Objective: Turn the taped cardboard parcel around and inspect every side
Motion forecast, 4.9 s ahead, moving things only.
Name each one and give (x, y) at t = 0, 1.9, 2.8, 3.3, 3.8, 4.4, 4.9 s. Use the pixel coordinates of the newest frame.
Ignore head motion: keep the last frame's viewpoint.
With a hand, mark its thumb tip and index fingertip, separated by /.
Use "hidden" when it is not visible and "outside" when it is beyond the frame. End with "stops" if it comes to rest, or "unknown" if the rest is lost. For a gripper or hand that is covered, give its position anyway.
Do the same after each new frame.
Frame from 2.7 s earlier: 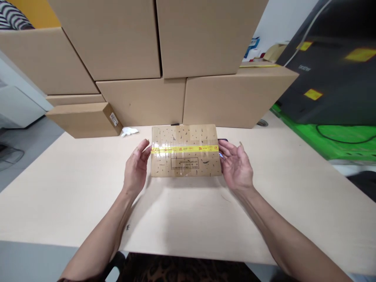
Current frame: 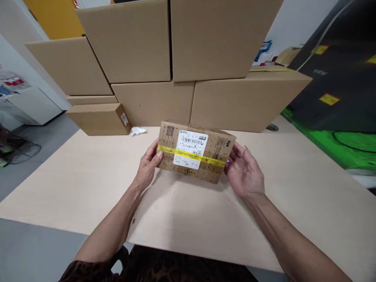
cardboard parcel with yellow tape: (194, 152) (205, 169) (197, 141) (212, 135) (202, 144) (186, 147) (194, 151)
left hand: (162, 152)/(162, 139) (168, 182)/(173, 150) (172, 178)/(169, 146) (166, 177)/(174, 150) (163, 174)/(167, 146) (161, 160)/(172, 147) (161, 153)/(164, 156)
right hand: (245, 147)/(230, 140) (243, 156)/(216, 154) (239, 161)/(220, 148) (239, 168)/(219, 154) (237, 163)/(219, 149) (232, 176)/(215, 157) (223, 156)/(213, 148)

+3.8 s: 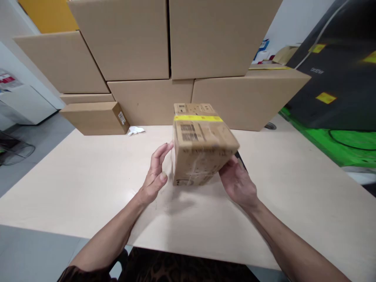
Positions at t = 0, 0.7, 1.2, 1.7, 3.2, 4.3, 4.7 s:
cardboard parcel with yellow tape: (201, 143) (186, 147) (193, 151) (200, 141) (203, 150) (202, 146) (194, 149)
left hand: (162, 175)/(165, 146) (160, 161)/(171, 146) (160, 153)/(163, 156) (151, 153)/(168, 153) unknown
right hand: (237, 162)/(218, 148) (232, 176)/(215, 157) (223, 155)/(213, 147) (260, 161)/(234, 147) (255, 149)/(231, 144) (271, 149)/(239, 148) (236, 149)/(221, 147)

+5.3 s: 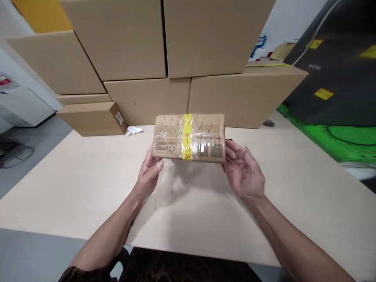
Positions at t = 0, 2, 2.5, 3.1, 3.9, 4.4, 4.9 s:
cardboard parcel with yellow tape: (189, 138) (208, 175) (200, 178) (223, 163) (218, 149) (192, 145) (190, 151)
right hand: (247, 147)/(229, 141) (231, 179)/(246, 142) (234, 166)/(224, 136) (237, 150)/(224, 160) (213, 159)/(202, 162) (230, 144)/(223, 141) (230, 145)/(226, 140)

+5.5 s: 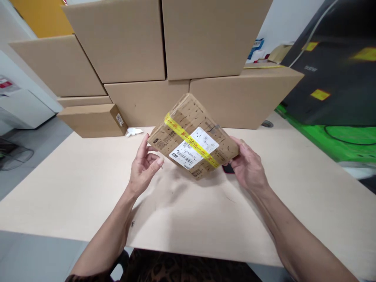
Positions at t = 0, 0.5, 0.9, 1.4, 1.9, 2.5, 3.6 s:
cardboard parcel with yellow tape: (192, 138) (178, 133) (189, 140) (200, 150) (201, 152) (202, 163) (195, 146)
left hand: (161, 161)/(147, 134) (166, 162)/(130, 126) (167, 164)/(147, 127) (165, 164)/(159, 139) (160, 151)/(160, 147) (165, 153)/(169, 168) (146, 149)/(158, 141)
right hand: (239, 142)/(228, 138) (223, 162)/(222, 140) (229, 158)/(229, 143) (243, 138)/(233, 139) (235, 140)/(228, 150) (247, 159)/(236, 140) (239, 140)/(228, 142)

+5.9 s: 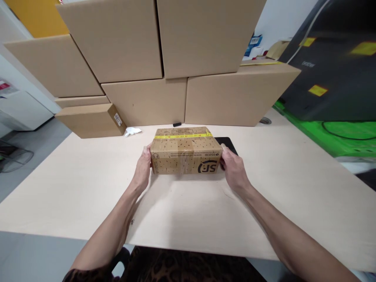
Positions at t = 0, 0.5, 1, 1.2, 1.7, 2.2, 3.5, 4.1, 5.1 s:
cardboard parcel with yellow tape: (186, 150) (188, 150) (190, 149) (189, 149) (193, 148) (189, 146) (196, 147) (190, 146) (198, 140)
left hand: (147, 146)/(159, 142) (170, 158)/(159, 140) (178, 169)/(155, 138) (178, 169)/(157, 138) (174, 166)/(161, 142) (165, 161)/(156, 144) (160, 167)/(154, 139) (164, 155)/(166, 146) (157, 160)/(150, 137)

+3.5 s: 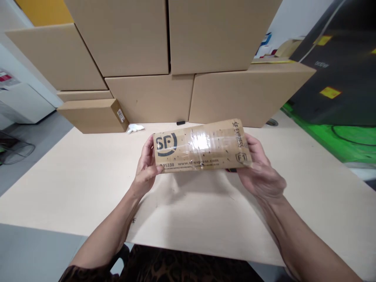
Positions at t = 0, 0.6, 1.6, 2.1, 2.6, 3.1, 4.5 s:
cardboard parcel with yellow tape: (201, 146) (194, 145) (203, 138) (194, 144) (202, 129) (194, 147) (196, 142)
left hand: (164, 166)/(157, 136) (168, 153)/(170, 144) (161, 158)/(153, 134) (163, 150)/(160, 141) (158, 160)/(157, 137) (155, 144)/(163, 145) (159, 155)/(158, 138)
right hand: (245, 158)/(235, 135) (226, 148)/(222, 143) (260, 141)/(246, 137) (231, 145)/(227, 142) (264, 139)/(246, 133) (238, 142)/(229, 141) (251, 139)/(238, 137)

